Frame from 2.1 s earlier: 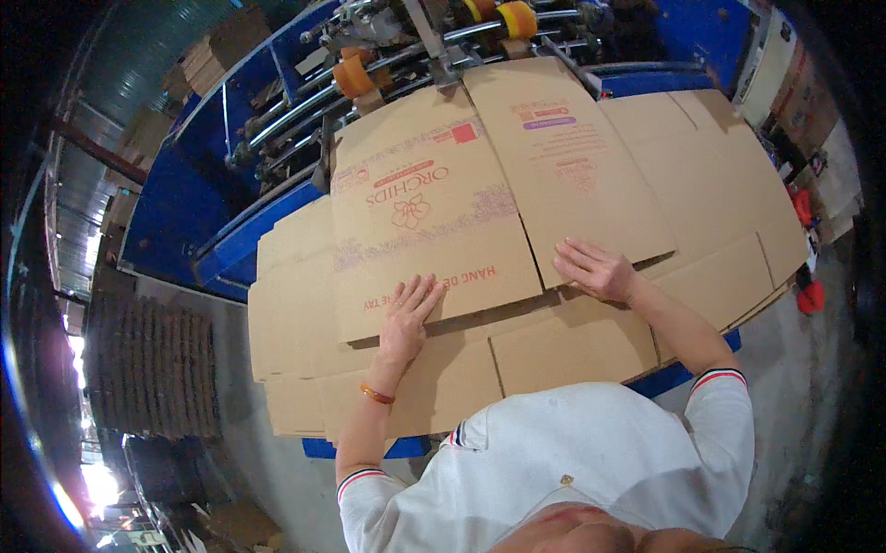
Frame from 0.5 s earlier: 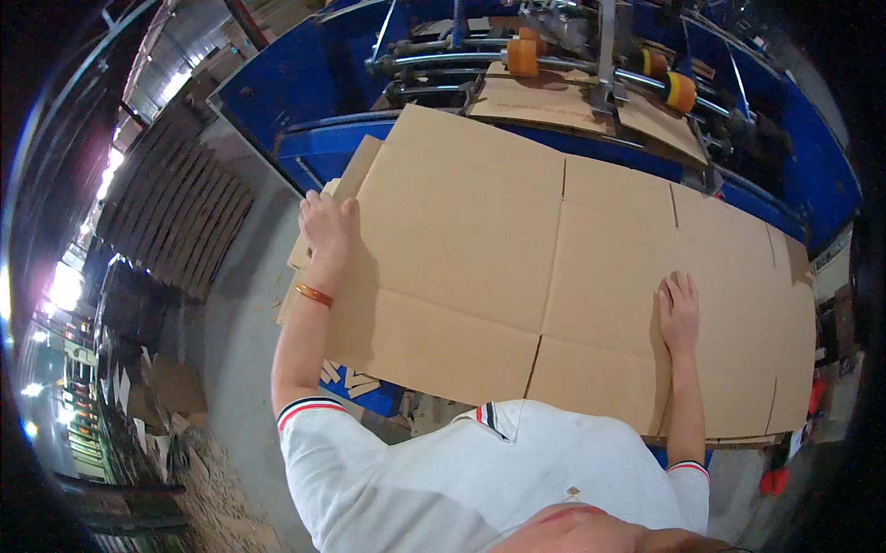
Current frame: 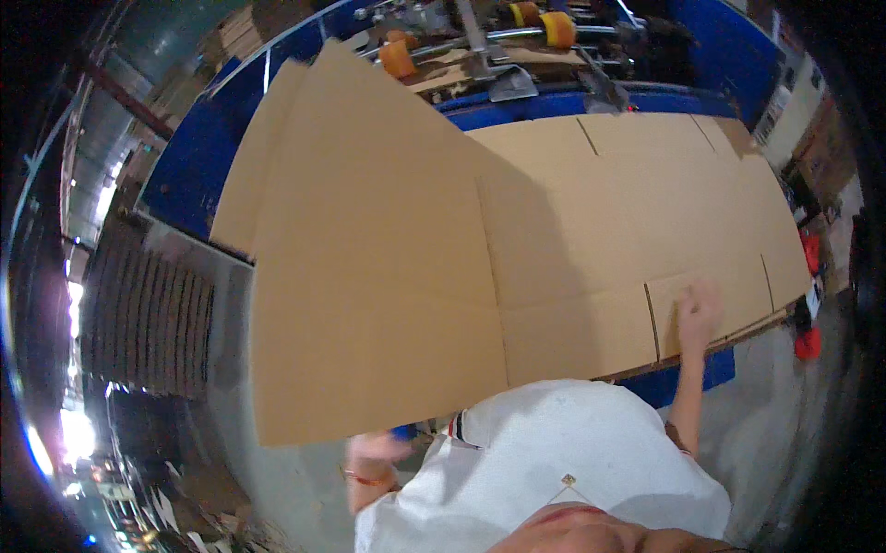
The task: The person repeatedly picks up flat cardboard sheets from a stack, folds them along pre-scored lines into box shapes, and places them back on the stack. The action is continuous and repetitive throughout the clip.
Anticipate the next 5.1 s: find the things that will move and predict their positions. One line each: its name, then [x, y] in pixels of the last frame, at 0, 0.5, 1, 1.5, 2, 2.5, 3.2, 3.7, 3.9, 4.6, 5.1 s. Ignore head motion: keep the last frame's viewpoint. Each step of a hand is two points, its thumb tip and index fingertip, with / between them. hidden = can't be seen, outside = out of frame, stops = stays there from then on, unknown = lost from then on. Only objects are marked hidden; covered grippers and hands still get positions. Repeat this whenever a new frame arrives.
printed cardboard box blank: [519, 242] [506, 242] [548, 201] [528, 192] [493, 153] [460, 84] [460, 84] [460, 84] [460, 84] hidden hidden
printed cardboard box blank: hidden [541, 337] [541, 337] [541, 337] [541, 337] [541, 337] [468, 258] [500, 253] [503, 243] [542, 209] [534, 201]
left hand: [281, 393]/[305, 353] [270, 321]/[264, 316] [397, 312]/[400, 280] [437, 310]/[463, 280] [448, 219]/[463, 193] [310, 257]/[295, 259] [263, 293]/[261, 309] [298, 390]/[307, 355] [270, 341]/[241, 321] [385, 304]/[381, 277] [435, 321]/[463, 288]
right hand: [686, 298]/[697, 284] [762, 351]/[758, 342] [679, 263]/[683, 237] [597, 297]/[589, 273] [588, 196]/[569, 178] [585, 149]/[598, 123] [608, 208]/[616, 177] [741, 319]/[762, 325] [767, 343]/[764, 343] [676, 258]/[684, 233] [601, 309]/[598, 276]

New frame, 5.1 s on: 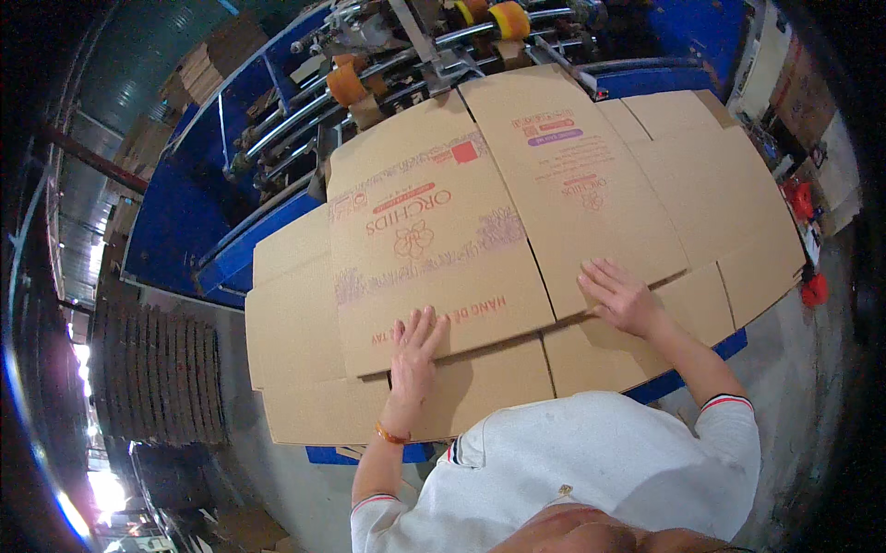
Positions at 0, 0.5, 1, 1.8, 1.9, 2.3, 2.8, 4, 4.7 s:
printed cardboard box blank: [498, 221] [452, 164] [339, 136] [339, 136] [339, 136] [339, 136] hidden hidden hidden
printed cardboard box blank: [519, 366] [519, 366] [519, 366] [422, 300] [419, 291] [424, 291] [398, 320] [433, 264] [457, 238]
left hand: [424, 353]/[445, 316] [401, 243]/[410, 212] [269, 339]/[261, 351] [282, 351]/[276, 364] [286, 342]/[275, 354] [251, 334]/[242, 350] [208, 313]/[187, 318] [314, 358]/[308, 347] [398, 361]/[414, 331]
right hand: [594, 311]/[585, 278] [552, 195]/[530, 170] [576, 156]/[578, 134] [636, 167]/[643, 158] [632, 167]/[638, 158] [639, 183]/[645, 175] [606, 230]/[611, 214] [627, 266]/[636, 244] [544, 333]/[534, 296]

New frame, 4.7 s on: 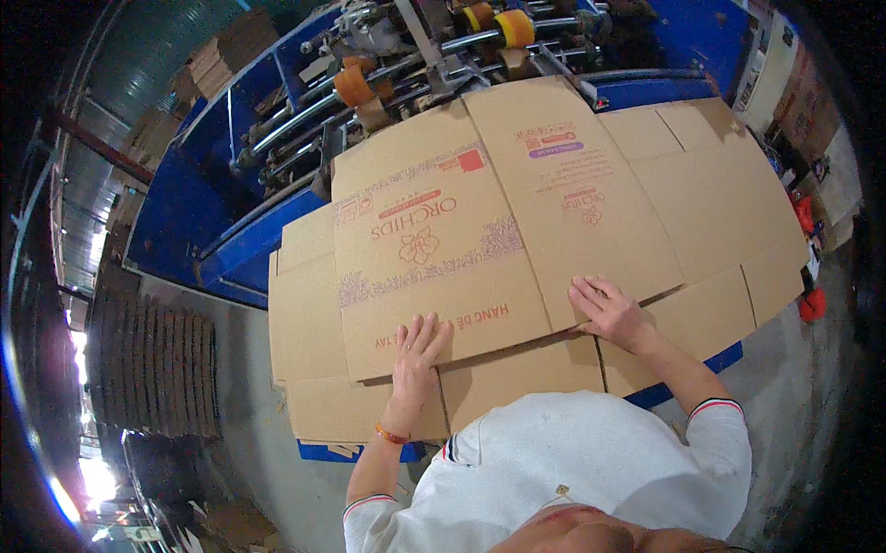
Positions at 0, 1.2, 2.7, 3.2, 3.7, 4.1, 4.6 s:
printed cardboard box blank: [498, 228] [484, 264] [533, 76] [497, 97] [512, 114] [502, 132] [531, 125]
left hand: [427, 357]/[448, 324] [320, 277]/[312, 295] [284, 260]/[313, 254] [210, 174]/[252, 166] [201, 171]/[240, 146] [199, 196]/[243, 163] [328, 211]/[354, 207]
right hand: [582, 331]/[576, 292] [552, 377]/[544, 362] [744, 256]/[744, 215] [627, 300]/[640, 252] [586, 333]/[618, 279] [598, 343]/[632, 293] [602, 356]/[639, 308]

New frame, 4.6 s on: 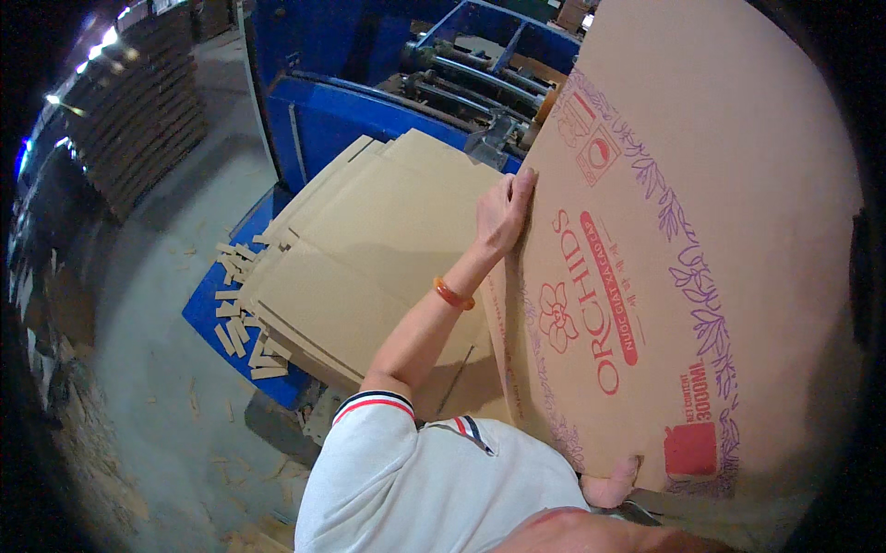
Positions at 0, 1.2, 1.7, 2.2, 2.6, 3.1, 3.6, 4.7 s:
printed cardboard box blank: [664, 270] [637, 271] [544, 311] [618, 349] [638, 345] [596, 304] [598, 272] [578, 162]
left hand: [528, 174]/[522, 190] [499, 168]/[508, 187] [467, 364]/[494, 316] [433, 320]/[437, 296] [406, 291]/[410, 257] [441, 348]/[486, 340] [460, 281]/[501, 276] [397, 206]/[383, 191]
right hand: [608, 451]/[648, 433] [627, 428]/[657, 417] [587, 360]/[587, 351] [632, 522]/[637, 535] [646, 483]/[652, 479] [575, 419]/[592, 393] [590, 358]/[602, 338] [622, 325]/[627, 317]

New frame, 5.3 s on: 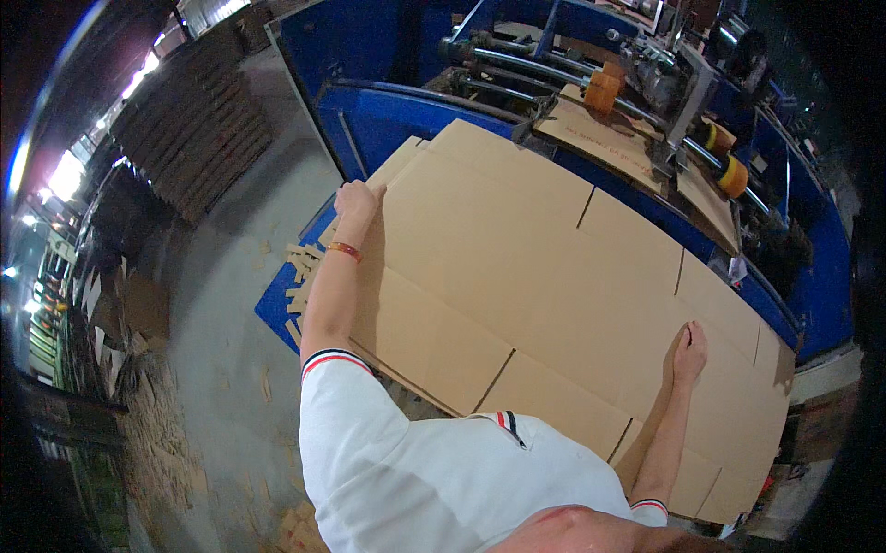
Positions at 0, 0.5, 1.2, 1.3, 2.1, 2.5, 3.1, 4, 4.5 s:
printed cardboard box blank: [554, 304] [550, 299] [561, 313] [564, 312] [612, 332] [657, 340] [637, 319] [643, 176] [643, 176]
printed cardboard box blank: hidden hidden hidden hidden [548, 422] [548, 422] [548, 422] [564, 324] [580, 328]
left hand: [385, 188]/[360, 194] [384, 197]/[362, 204] [345, 297]/[320, 297] [327, 302]/[312, 299] [343, 239]/[335, 220] [422, 287]/[429, 269] [492, 338]/[535, 332] [358, 224]/[336, 224] [324, 198]/[320, 199]
right hand: [688, 332]/[692, 324] [690, 335]/[692, 329] [692, 483]/[701, 491] [690, 485]/[699, 494] [672, 527]/[675, 522] [702, 448]/[719, 440] [620, 414]/[625, 389] [675, 332]/[680, 320] [663, 363]/[670, 352]

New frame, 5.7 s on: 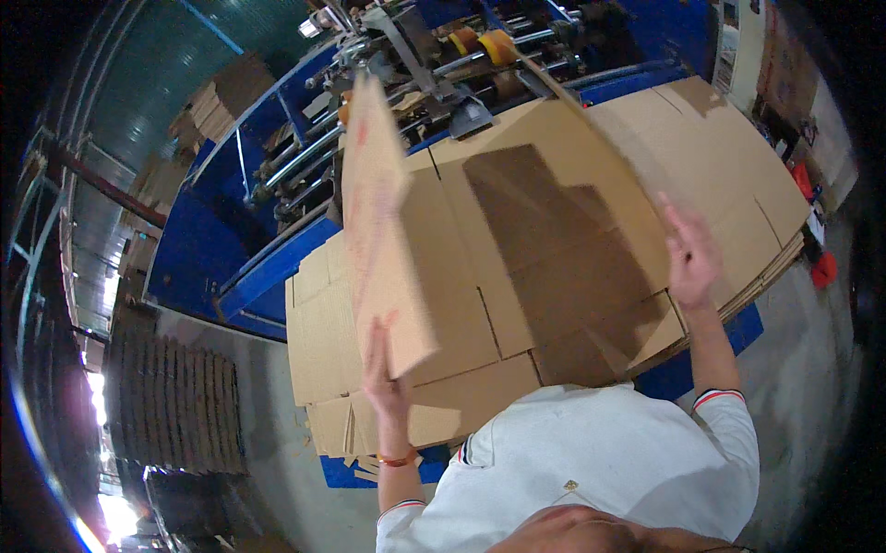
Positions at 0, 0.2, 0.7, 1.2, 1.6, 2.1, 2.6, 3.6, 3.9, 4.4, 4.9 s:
printed cardboard box blank: [512, 242] [501, 236] [495, 219] [450, 197] [440, 193] [398, 137] [398, 137] [398, 137] [398, 137] hidden hidden
printed cardboard box blank: [554, 359] [554, 359] [554, 359] [554, 359] [554, 359] [554, 359] [457, 301] [496, 277] [511, 263] [507, 232] [497, 210]
left hand: [395, 358]/[383, 329] [456, 364]/[473, 332] [453, 326]/[468, 293] [443, 256]/[453, 228] [445, 242]/[447, 228] [344, 334]/[344, 337] [331, 334]/[318, 350] [307, 412]/[290, 400] [310, 387]/[301, 382] [405, 364]/[395, 341] [441, 332]/[455, 298]
right hand: [673, 240]/[673, 209] [583, 320]/[582, 274] [555, 296]/[547, 264] [531, 210]/[522, 196] [543, 193]/[537, 168] [537, 164]/[543, 137] [539, 168]/[540, 148] [788, 287]/[780, 283] [774, 295]/[774, 287] [665, 252]/[667, 229] [585, 288]/[577, 251]

